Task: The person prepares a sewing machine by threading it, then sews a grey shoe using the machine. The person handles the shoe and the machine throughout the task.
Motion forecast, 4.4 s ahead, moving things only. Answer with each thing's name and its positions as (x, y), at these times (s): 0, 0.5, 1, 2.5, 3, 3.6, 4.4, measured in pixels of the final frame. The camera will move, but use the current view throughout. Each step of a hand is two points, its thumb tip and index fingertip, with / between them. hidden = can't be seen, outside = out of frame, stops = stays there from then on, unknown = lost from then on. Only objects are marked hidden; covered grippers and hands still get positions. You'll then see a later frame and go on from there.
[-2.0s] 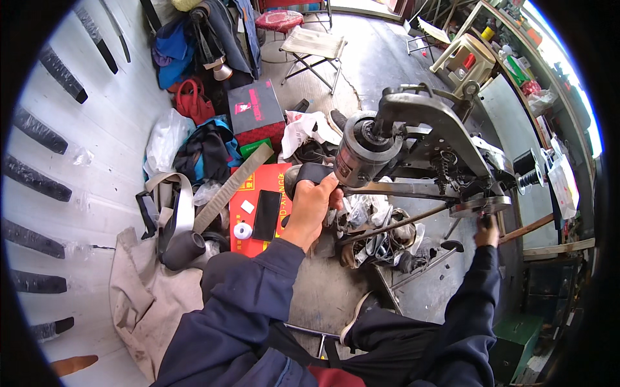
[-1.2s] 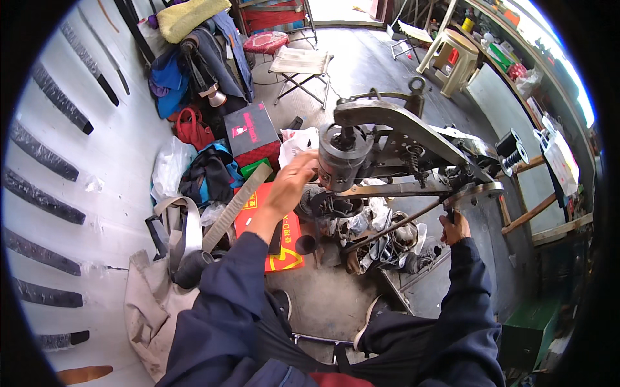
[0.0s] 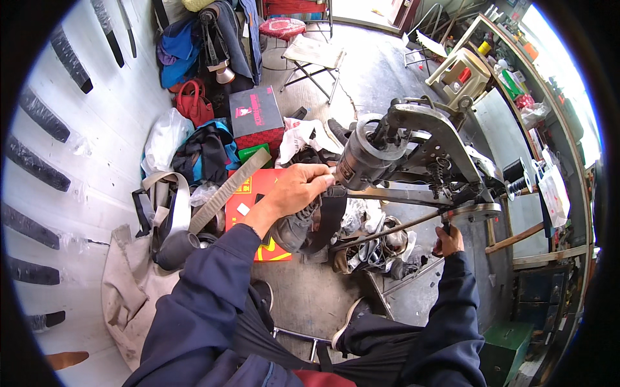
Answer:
grey shoe with black patch strip: (298, 223) (329, 229) (331, 218) (295, 209) (295, 210) (295, 223) (313, 235)
left hand: (331, 179)/(326, 188) (337, 200)/(334, 193) (321, 175)/(307, 186) (335, 190)/(338, 186) (333, 189)/(334, 189) (335, 189)/(332, 193) (331, 190)/(339, 192)
right hand: (438, 228)/(440, 234) (438, 228)/(439, 234) (438, 228)/(440, 233) (438, 228)/(440, 235) (487, 221)/(487, 220) (482, 223)/(484, 220) (441, 229)/(441, 231)

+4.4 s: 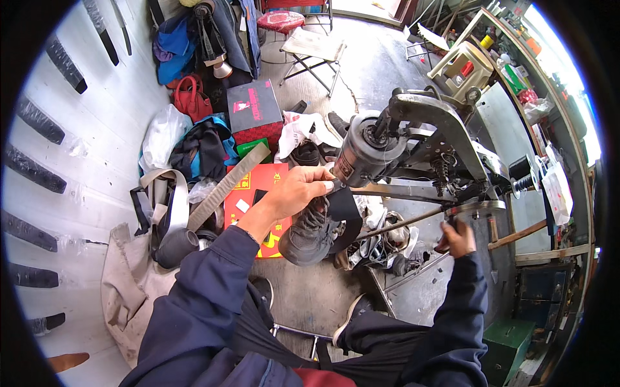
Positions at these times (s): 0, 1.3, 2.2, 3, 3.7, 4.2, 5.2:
grey shoe with black patch strip: (312, 232) (339, 236) (333, 233) (333, 239) stops
left hand: (331, 186)/(339, 188) (319, 163)/(338, 181) (340, 204)/(334, 182) (324, 193)/(332, 187) (328, 189)/(334, 184) stops
right hand: (444, 226)/(444, 227) (449, 226)/(453, 221) (439, 224)/(440, 226) (464, 216)/(463, 217) (484, 215)/(482, 217) (477, 217)/(476, 219) (457, 223)/(457, 222)

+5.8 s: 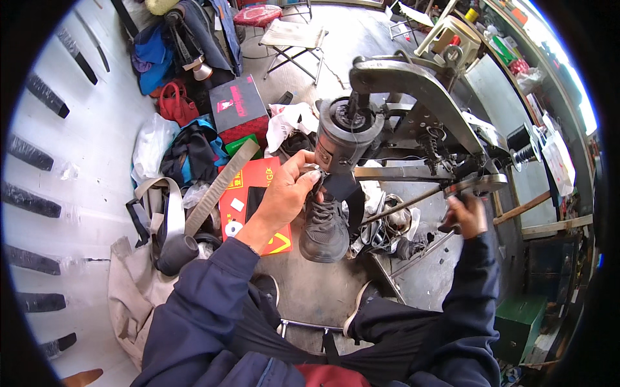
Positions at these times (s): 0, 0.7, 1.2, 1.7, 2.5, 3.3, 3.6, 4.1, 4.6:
grey shoe with black patch strip: (324, 228) (325, 226) (327, 221) (329, 220) (331, 218) (325, 219) (323, 221) (323, 208) (326, 211)
left hand: (319, 173)/(329, 158) (318, 172)/(325, 167) (318, 172)/(328, 161) (318, 171)/(329, 154) (319, 170)/(330, 158) (321, 187)/(320, 165) (317, 184)/(313, 163) (305, 183)/(306, 171) (311, 180)/(311, 171)
right hand: (452, 199)/(453, 204) (471, 194)/(470, 194) (447, 204)/(449, 202) (437, 203)/(439, 205) (467, 200)/(472, 193) (345, 195)/(352, 184) (350, 197)/(349, 195) (338, 191)/(349, 177) (340, 189)/(346, 182)

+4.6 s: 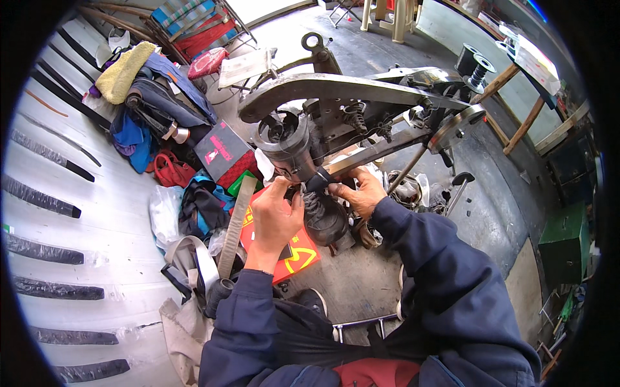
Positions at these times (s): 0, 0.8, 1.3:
grey shoe with black patch strip: (325, 214) (322, 222) (318, 226)

